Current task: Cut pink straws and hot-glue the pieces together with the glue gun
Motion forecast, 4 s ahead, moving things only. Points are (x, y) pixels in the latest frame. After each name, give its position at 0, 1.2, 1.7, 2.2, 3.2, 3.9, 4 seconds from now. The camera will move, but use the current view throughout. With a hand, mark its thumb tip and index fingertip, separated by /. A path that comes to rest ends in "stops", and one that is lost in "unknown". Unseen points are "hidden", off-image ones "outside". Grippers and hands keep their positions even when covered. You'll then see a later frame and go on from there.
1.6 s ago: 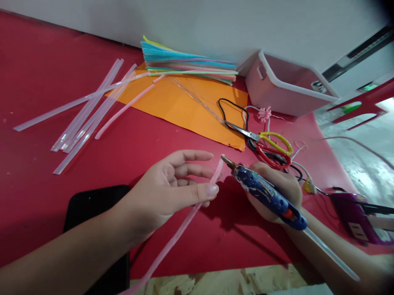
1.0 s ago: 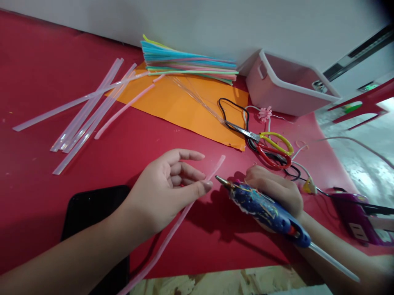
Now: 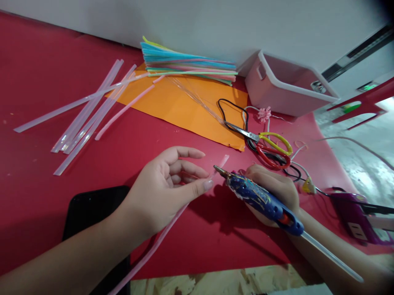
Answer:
blue hot glue gun: (260, 200) (262, 203) (266, 203) (266, 201) (271, 189) (258, 200) (259, 201)
long pink straw: (169, 228) (171, 234) (172, 234) (169, 234) (168, 234) (163, 233) (163, 234)
left hand: (218, 179)/(201, 159) (219, 180)/(204, 162) (218, 182)/(205, 170) (218, 183)/(204, 169) (215, 184)/(202, 172) (216, 182)/(199, 164) (216, 182)/(199, 163)
right hand: (240, 197)/(241, 191) (243, 198)/(241, 192) (244, 195)/(244, 194) (245, 196)/(246, 194) (245, 184)/(253, 187) (242, 196)/(241, 192) (242, 195)/(241, 191)

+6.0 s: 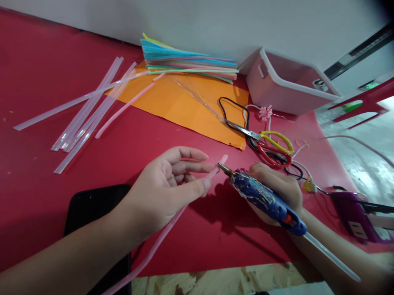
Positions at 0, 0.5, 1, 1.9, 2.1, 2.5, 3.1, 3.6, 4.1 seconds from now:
blue hot glue gun: (263, 198) (263, 197) (264, 197) (267, 194) (267, 190) (264, 181) (292, 172) (297, 170) (301, 158)
long pink straw: (166, 230) (166, 230) (167, 230) (166, 231) (165, 231) (208, 184) (231, 193) (228, 198) (227, 190)
left hand: (216, 179)/(203, 162) (215, 179)/(203, 162) (214, 181)/(203, 162) (217, 180)/(205, 162) (217, 180)/(204, 161) (207, 184)/(215, 177) (223, 198)/(224, 183) (225, 201)/(228, 190) (222, 197)/(220, 182)
right hand: (244, 191)/(246, 189) (244, 191)/(246, 190) (244, 190)/(246, 188) (245, 187)/(247, 185) (245, 186)/(249, 184) (244, 178)/(249, 178) (240, 196)/(251, 180) (237, 193)/(255, 182) (248, 174)/(256, 167)

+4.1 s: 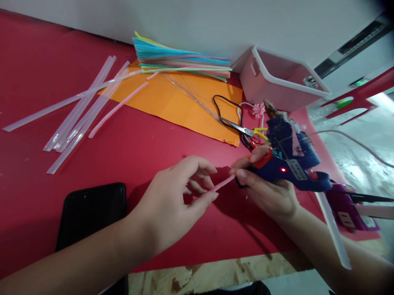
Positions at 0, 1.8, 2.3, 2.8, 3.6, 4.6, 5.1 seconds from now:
blue hot glue gun: (289, 152) hidden (301, 157) (279, 172) (253, 190) stops
long pink straw: (220, 185) (231, 154) (249, 150) (223, 116) (251, 106) (265, 105) (265, 103)
left hand: (215, 192)/(213, 177) (227, 199)/(216, 184) (221, 200)/(217, 190) (200, 171)/(195, 166) (207, 176)/(204, 174) (209, 178)/(205, 172) (210, 178)/(205, 170)

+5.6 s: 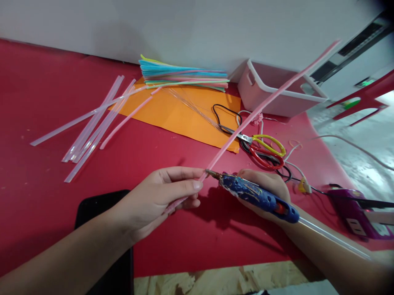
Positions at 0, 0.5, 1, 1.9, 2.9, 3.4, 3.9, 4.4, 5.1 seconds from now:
long pink straw: (247, 121) (246, 121) (242, 122) (243, 120) (241, 129) (256, 121) (251, 121) (247, 124) (244, 127)

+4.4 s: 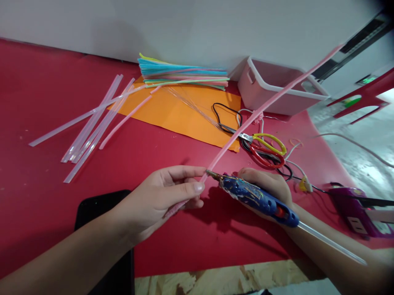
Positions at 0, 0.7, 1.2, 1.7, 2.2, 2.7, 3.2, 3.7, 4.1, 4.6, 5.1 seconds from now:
long pink straw: (248, 123) (244, 125) (250, 124) (248, 122) (249, 125) (249, 124) (245, 125) (241, 128) (246, 132) (240, 134) (238, 133)
left hand: (208, 185)/(208, 174) (208, 187)/(203, 178) (209, 186)/(205, 176) (209, 187)/(205, 176) (209, 186)/(205, 175) (209, 187)/(205, 174) (210, 176)/(208, 164) (210, 188)/(207, 173) (210, 185)/(206, 173) (211, 188)/(208, 174) (211, 189)/(206, 178)
right hand: (239, 195)/(236, 188) (238, 194)/(235, 188) (238, 193)/(235, 188) (237, 192)/(236, 187) (238, 191)/(237, 185) (238, 189)/(237, 186) (238, 188)/(237, 184) (237, 186)/(238, 182) (239, 193)/(237, 188) (238, 190)/(236, 186) (238, 189)/(236, 184)

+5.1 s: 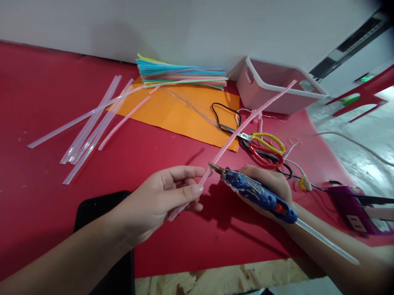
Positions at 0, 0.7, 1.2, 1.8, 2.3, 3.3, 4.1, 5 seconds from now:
blue hot glue gun: (254, 192) (247, 196) (246, 197) (247, 195) (247, 193) (249, 191) (250, 190) (243, 177)
long pink straw: (236, 133) (260, 131) (213, 116) (219, 126) (218, 128) (231, 127) (235, 127) (187, 117)
left hand: (211, 188)/(205, 178) (202, 184)/(198, 184) (203, 184)/(198, 187) (201, 180)/(196, 186) (203, 182)/(197, 188) (198, 182)/(203, 172) (201, 180)/(204, 172) (194, 170)/(191, 166)
right hand: (237, 188)/(236, 183) (234, 194)/(231, 189) (237, 196)/(231, 189) (238, 193)/(232, 187) (235, 191)/(232, 186) (235, 188)/(233, 185) (235, 186)/(233, 182) (239, 175)/(233, 168)

